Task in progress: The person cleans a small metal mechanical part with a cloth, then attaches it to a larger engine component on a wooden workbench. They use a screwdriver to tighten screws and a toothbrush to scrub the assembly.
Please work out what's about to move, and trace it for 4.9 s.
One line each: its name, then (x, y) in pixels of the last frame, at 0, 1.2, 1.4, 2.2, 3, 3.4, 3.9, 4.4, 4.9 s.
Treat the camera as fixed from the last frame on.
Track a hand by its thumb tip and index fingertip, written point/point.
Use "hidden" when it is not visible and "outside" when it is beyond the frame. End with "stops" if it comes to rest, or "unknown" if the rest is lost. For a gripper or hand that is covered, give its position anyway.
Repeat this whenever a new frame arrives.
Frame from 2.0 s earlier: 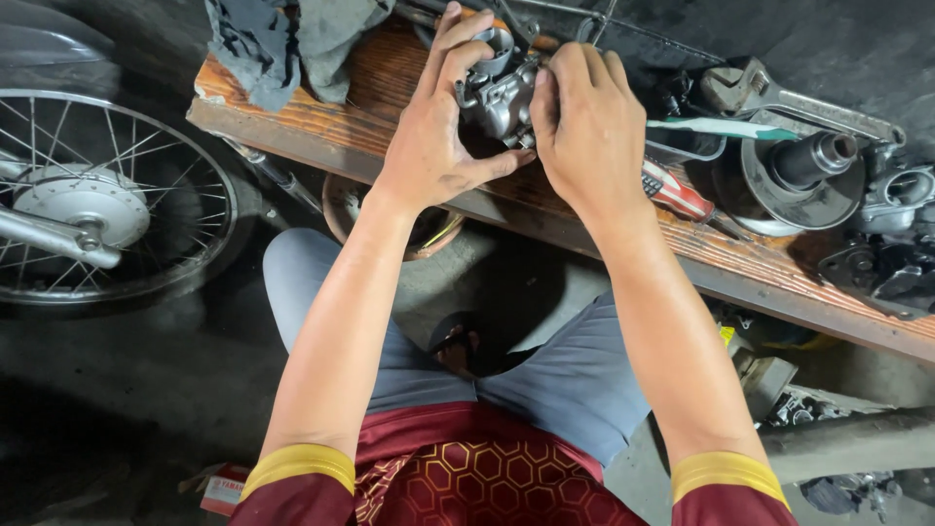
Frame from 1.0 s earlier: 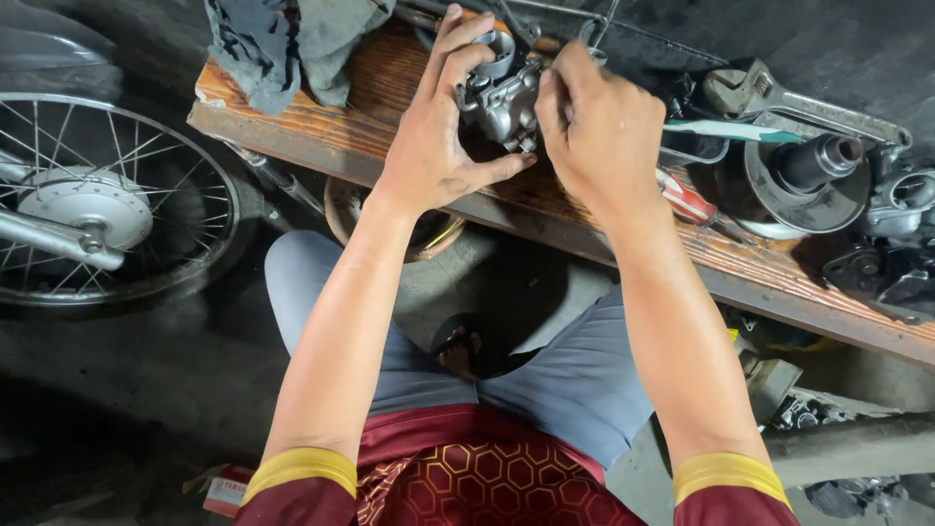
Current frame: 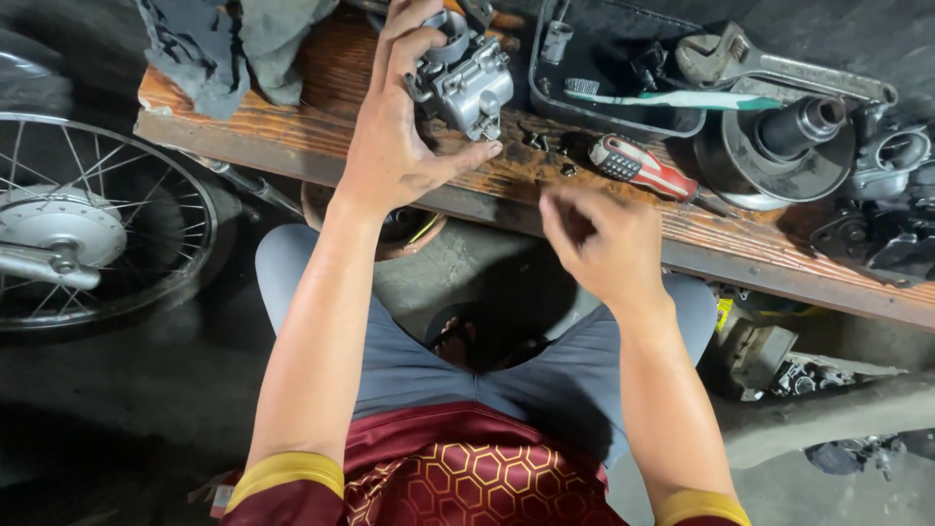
silver metal carburetor: (465, 80) (450, 79) (446, 79) (464, 78) (468, 81) (469, 90) (481, 96) stops
screwdriver with American flag handle: (662, 178) (662, 178) (662, 178) (662, 178) (759, 209) (706, 217) (592, 217) (572, 210) (572, 209)
left hand: (498, 149)/(442, 41) (491, 148)/(448, 47) (483, 153)/(450, 48) (498, 146)/(444, 45) (497, 152)/(449, 49) (497, 156)/(448, 53) (494, 156)/(454, 64) (494, 156)/(463, 70) (496, 157)/(466, 69)
right hand: (552, 202)/(553, 195) (465, 101)/(469, 74) (458, 95)/(459, 63) (620, 131)/(623, 114) (742, 208)/(869, 180) (714, 248)/(782, 239) (607, 271)/(653, 242) (586, 249)/(627, 226) (586, 248)/(625, 222)

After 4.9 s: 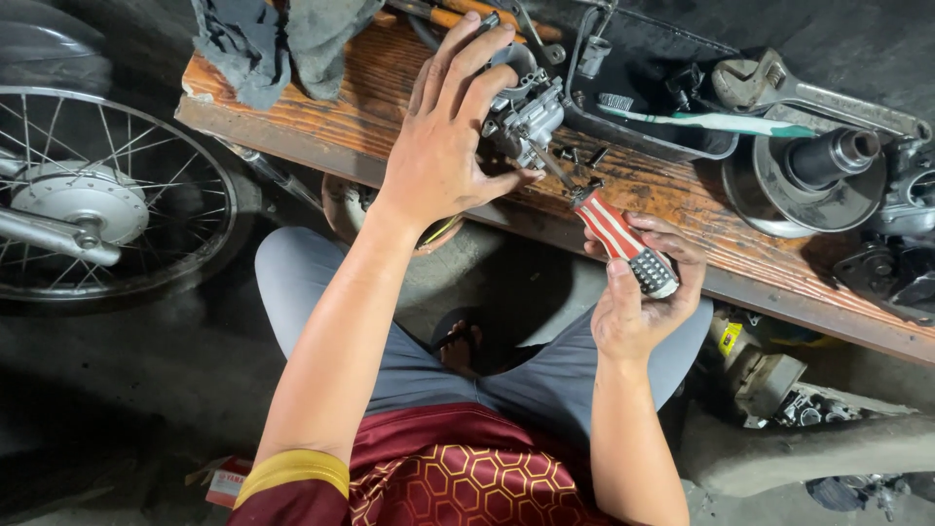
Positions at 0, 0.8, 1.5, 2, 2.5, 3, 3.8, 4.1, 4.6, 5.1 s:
silver metal carburetor: (522, 108) (520, 99) (510, 81) (508, 80) (508, 79) (510, 77) (512, 69) stops
screwdriver with American flag handle: (606, 225) (596, 213) (614, 161) (613, 160) (610, 159) (607, 154) (628, 133) (630, 136) (620, 140) (630, 132)
left hand: (529, 167)/(511, 79) (539, 163)/(504, 66) (548, 139)/(486, 38) (543, 139)/(485, 39) (544, 138)/(485, 39) (543, 136)/(487, 37) (548, 132)/(491, 35) (548, 133)/(492, 37) (551, 131)/(496, 30) (556, 145)/(490, 19)
right hand: (616, 264)/(657, 242) (654, 250)/(633, 231) (670, 227)/(712, 170) (649, 205)/(720, 138) (669, 186)/(692, 173) (654, 199)/(683, 165) (669, 193)/(726, 130) (659, 202)/(710, 141) (677, 166)/(684, 170) (653, 196)/(705, 141)

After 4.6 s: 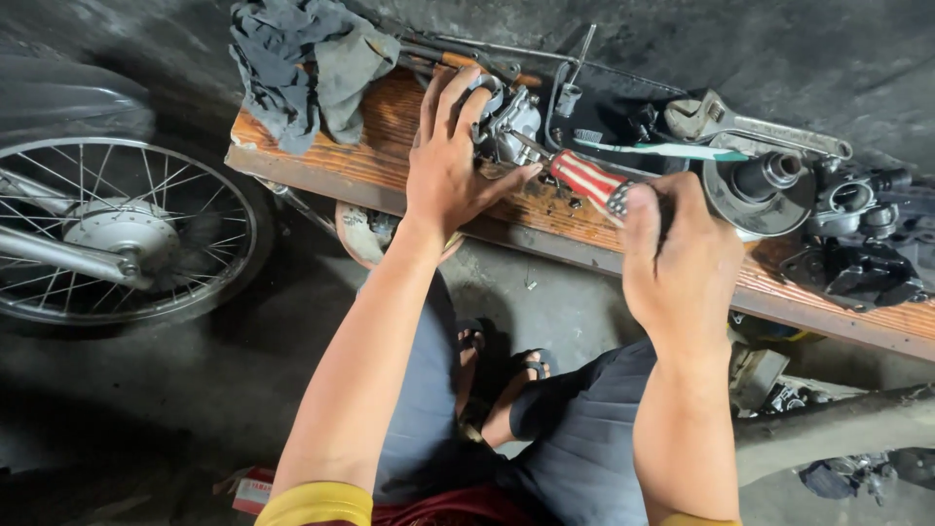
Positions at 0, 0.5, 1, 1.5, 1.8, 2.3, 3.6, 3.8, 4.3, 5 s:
silver metal carburetor: (505, 123) (507, 119) (487, 118) (487, 118) (487, 118) (487, 118) (516, 124) (518, 122) stops
screwdriver with American flag handle: (587, 180) (593, 175) (592, 174) (602, 203) (597, 202) (596, 204) (644, 181) (629, 200) (626, 200) (617, 198)
left hand: (539, 164)/(490, 86) (543, 176)/(485, 79) (423, 143)/(422, 117) (433, 144)/(433, 111) (442, 156)/(440, 140) (424, 139)/(430, 129) (533, 165)/(522, 107) (534, 157)/(522, 102) (535, 159)/(520, 98) (534, 156)/(512, 99)
right hand: (637, 196)/(644, 199) (621, 220)/(658, 176) (619, 214)/(659, 172) (640, 233)/(669, 200) (631, 233)/(662, 202) (629, 235)/(661, 201) (697, 212)/(719, 178) (669, 233)/(680, 196) (671, 235)/(682, 199) (659, 236)/(670, 198)

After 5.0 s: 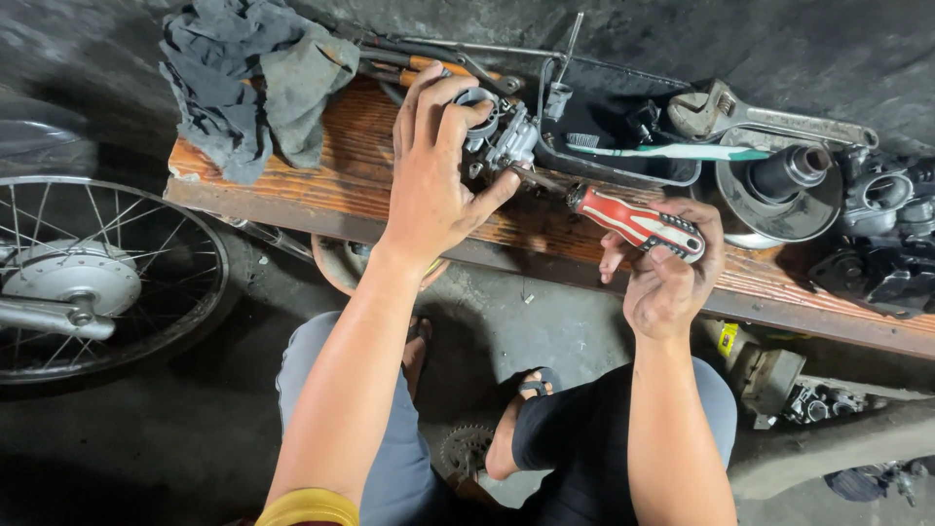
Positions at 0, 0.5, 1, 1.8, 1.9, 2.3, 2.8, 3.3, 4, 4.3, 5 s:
left hand: (517, 174)/(487, 115) (518, 170)/(485, 108) (518, 168)/(486, 113) (518, 160)/(481, 108) (517, 160)/(480, 108) (514, 162)/(475, 106) (511, 158)/(475, 103) (519, 162)/(482, 108) (518, 161)/(480, 106) (514, 161)/(480, 107) (512, 158)/(470, 107)
right hand: (660, 253)/(669, 210) (666, 232)/(666, 204) (681, 215)/(651, 224) (670, 238)/(698, 187) (670, 253)/(697, 180) (662, 243)/(688, 174) (676, 220)/(689, 158) (684, 227)/(703, 178) (656, 236)/(692, 176) (640, 238)/(690, 160) (645, 238)/(697, 195)

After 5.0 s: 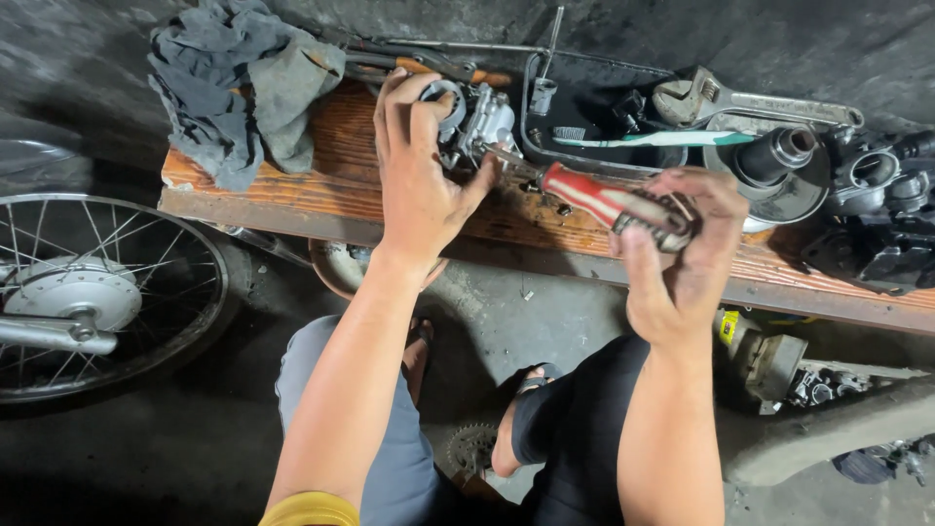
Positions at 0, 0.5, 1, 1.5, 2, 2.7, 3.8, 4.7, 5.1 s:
screwdriver with American flag handle: (587, 194) (600, 195) (605, 193) (616, 157) (617, 160) (619, 152) (608, 190) (615, 197) (614, 181)
left hand: (498, 153)/(452, 103) (506, 157)/(466, 106) (511, 157)/(469, 104) (517, 153)/(474, 100) (508, 146)/(466, 96) (506, 157)/(462, 104) (512, 161)/(460, 123) (500, 161)/(446, 137) (499, 164)/(441, 137)
right hand: (633, 225)/(681, 179) (687, 206)/(684, 169) (669, 215)/(704, 156) (684, 145)/(687, 113) (670, 196)/(704, 114) (695, 155)/(730, 117) (685, 187)/(677, 163) (648, 216)/(647, 188) (644, 202)/(647, 175)

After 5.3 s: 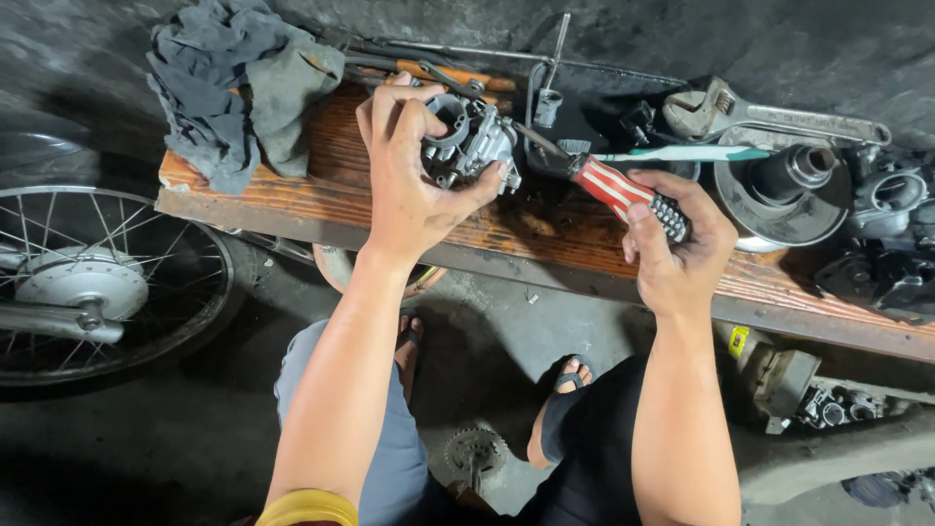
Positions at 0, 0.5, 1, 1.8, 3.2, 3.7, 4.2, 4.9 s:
silver metal carburetor: (470, 142) (469, 139) (473, 142) (482, 147) (488, 120) (491, 110) (486, 119) (489, 120)
screwdriver with American flag handle: (608, 186) (607, 184) (614, 191) (611, 195) (616, 171) (611, 171) (613, 168) (620, 161)
left hand: (497, 169)/(442, 139) (497, 167)/(444, 132) (498, 178)/(505, 128) (510, 178)/(523, 134) (511, 151)/(527, 107) (527, 130)/(529, 103) (524, 126)/(520, 95) (525, 125)/(521, 97)
right hand: (636, 209)/(643, 181) (626, 210)/(640, 176) (637, 213)/(644, 186) (639, 219)/(644, 193) (629, 193)/(641, 170) (629, 192)/(634, 170) (681, 178)/(658, 176) (706, 177)/(675, 175)

